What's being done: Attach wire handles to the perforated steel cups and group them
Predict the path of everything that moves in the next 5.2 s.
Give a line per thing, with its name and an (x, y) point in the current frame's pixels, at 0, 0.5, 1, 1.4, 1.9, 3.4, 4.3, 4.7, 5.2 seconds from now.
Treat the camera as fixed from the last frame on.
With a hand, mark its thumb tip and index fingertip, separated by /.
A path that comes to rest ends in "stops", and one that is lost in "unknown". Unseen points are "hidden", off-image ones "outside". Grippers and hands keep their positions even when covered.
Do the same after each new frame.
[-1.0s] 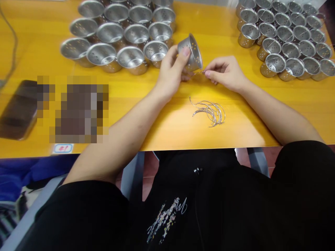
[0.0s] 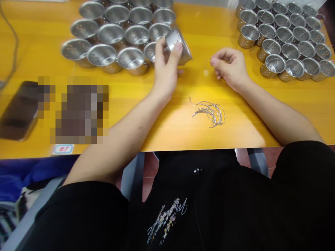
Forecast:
perforated steel cup: (178, 47) (186, 52) (190, 57) (190, 57) (193, 58) (194, 61) (200, 70) stops
curved wire handle: (213, 60) (209, 52) (207, 51) (207, 60) (209, 58) (208, 48) (203, 58) (202, 63) (201, 63)
left hand: (180, 44)/(180, 41) (189, 52)/(187, 39) (195, 53)/(191, 50) (195, 52)/(191, 49) (196, 54)/(192, 54) (197, 60)/(191, 55) (189, 70)/(192, 59) (196, 67)/(195, 69) (195, 59)/(193, 65)
right hand: (203, 59)/(215, 64) (204, 51)/(217, 64) (199, 70)/(213, 69) (204, 64)/(217, 66) (203, 60)/(221, 63) (203, 62)/(217, 61) (202, 63)/(214, 64) (204, 64)/(216, 64) (202, 71)/(212, 69)

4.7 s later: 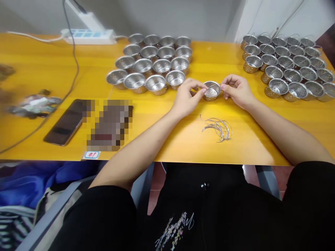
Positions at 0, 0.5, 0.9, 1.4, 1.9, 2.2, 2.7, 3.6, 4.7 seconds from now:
curved wire handle: (213, 86) (212, 86) (211, 85) (212, 81) (221, 72) (220, 71) (216, 77) (222, 77) (224, 84)
left hand: (207, 89)/(206, 90) (207, 83)/(204, 87) (205, 84)/(204, 84) (205, 84)/(205, 82) (213, 104)/(203, 75) (214, 101)/(205, 75) (215, 102)/(210, 80) (211, 103)/(211, 82) (214, 107)/(216, 82)
right hand: (214, 87)/(224, 86) (213, 93)/(221, 90) (214, 90)/(221, 89) (212, 90)/(219, 89) (216, 83)/(223, 85) (216, 84)/(224, 85) (209, 89)/(221, 88) stops

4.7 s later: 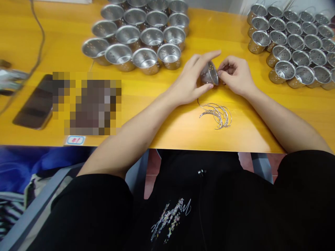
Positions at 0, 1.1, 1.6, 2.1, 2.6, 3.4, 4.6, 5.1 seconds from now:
perforated steel cup: (209, 74) (214, 71) (213, 69) (212, 65) (206, 67) (205, 67) (208, 55) (214, 67)
curved wire handle: (225, 66) (226, 70) (227, 66) (223, 68) (221, 69) (220, 74) (220, 68) (221, 71)
left hand: (213, 91)/(216, 62) (211, 92)/(211, 56) (208, 92)/(211, 57) (209, 90)/(210, 56) (208, 83)/(205, 49) (203, 81)/(210, 50) (205, 80)/(206, 37) (209, 82)/(210, 47)
right hand: (207, 73)/(220, 71) (211, 74)/(219, 77) (211, 65)/(220, 69) (215, 64)/(222, 71) (220, 66)/(222, 68) (211, 76)/(215, 78) (217, 71)/(220, 75) (216, 65)/(222, 74)

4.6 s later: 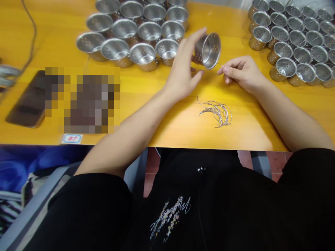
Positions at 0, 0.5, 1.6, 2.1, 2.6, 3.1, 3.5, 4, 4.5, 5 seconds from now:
perforated steel cup: (208, 51) (214, 63) (209, 60) (208, 63) (207, 70) (207, 75) (208, 77) (207, 79) stops
curved wire handle: (220, 65) (221, 68) (215, 62) (217, 64) (214, 68) (216, 67) (215, 69) (214, 71) (215, 72) (214, 75)
left hand: (205, 77)/(206, 31) (209, 79)/(210, 43) (210, 77)/(210, 42) (213, 78)/(205, 52) (216, 88)/(213, 61) (215, 92)/(213, 61) (216, 93)/(215, 71) (215, 95)/(217, 68) (223, 91)/(212, 79) (228, 93)/(217, 78)
right hand: (217, 68)/(220, 71) (216, 61)/(222, 71) (206, 73)/(217, 72) (215, 63)/(219, 66) (212, 68)/(217, 70) (214, 67)/(214, 69) (212, 69)/(213, 72) (213, 73)/(212, 73) (213, 78)/(211, 74) (211, 82)/(210, 76)

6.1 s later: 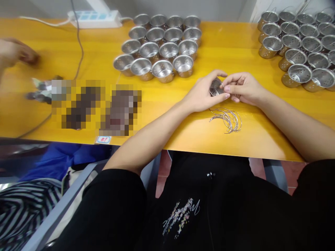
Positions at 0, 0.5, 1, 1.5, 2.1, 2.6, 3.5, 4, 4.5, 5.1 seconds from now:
perforated steel cup: (217, 88) (217, 85) (216, 85) (217, 87) (214, 81) (214, 86) (218, 87) (219, 86) (219, 86) (220, 89)
curved wire handle: (223, 83) (225, 82) (227, 78) (225, 72) (241, 62) (229, 65) (220, 73) (219, 76) stops
left hand: (231, 99)/(227, 78) (234, 94)/(225, 78) (232, 94)/(226, 78) (228, 102)/(223, 65) (224, 88)/(219, 56) (214, 70)/(214, 70) (213, 78)/(211, 74) (210, 78)/(211, 77) (213, 78)/(212, 77) (221, 84)/(218, 80)
right hand: (220, 90)/(224, 87) (224, 86)/(228, 84) (226, 84)/(225, 81) (224, 85)/(228, 79) (224, 72)/(229, 75) (221, 73)/(227, 77) (222, 80)/(226, 80) (223, 78)/(224, 82) (219, 81)/(227, 82) (218, 86)/(228, 83)

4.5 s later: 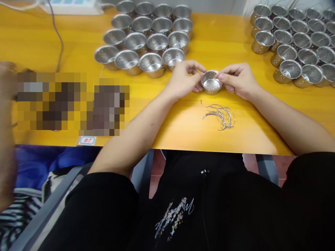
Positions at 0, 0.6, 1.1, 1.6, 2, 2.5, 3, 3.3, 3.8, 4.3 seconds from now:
left hand: (206, 74)/(205, 72) (214, 80)/(211, 76) (212, 74)/(211, 79) (213, 74)/(211, 77) (211, 75)/(213, 78) (213, 77)/(212, 78) (213, 76)/(212, 77) (215, 76)/(213, 75) (213, 77)/(212, 77) (220, 74)/(208, 77)
right hand: (212, 76)/(220, 78) (211, 82)/(221, 79) (215, 81)/(217, 82) (212, 82)/(218, 81) (209, 83)/(218, 82) (208, 83)/(218, 83) (209, 84)/(219, 83) (208, 85)/(218, 83) (208, 85)/(220, 84) (210, 77)/(217, 81)

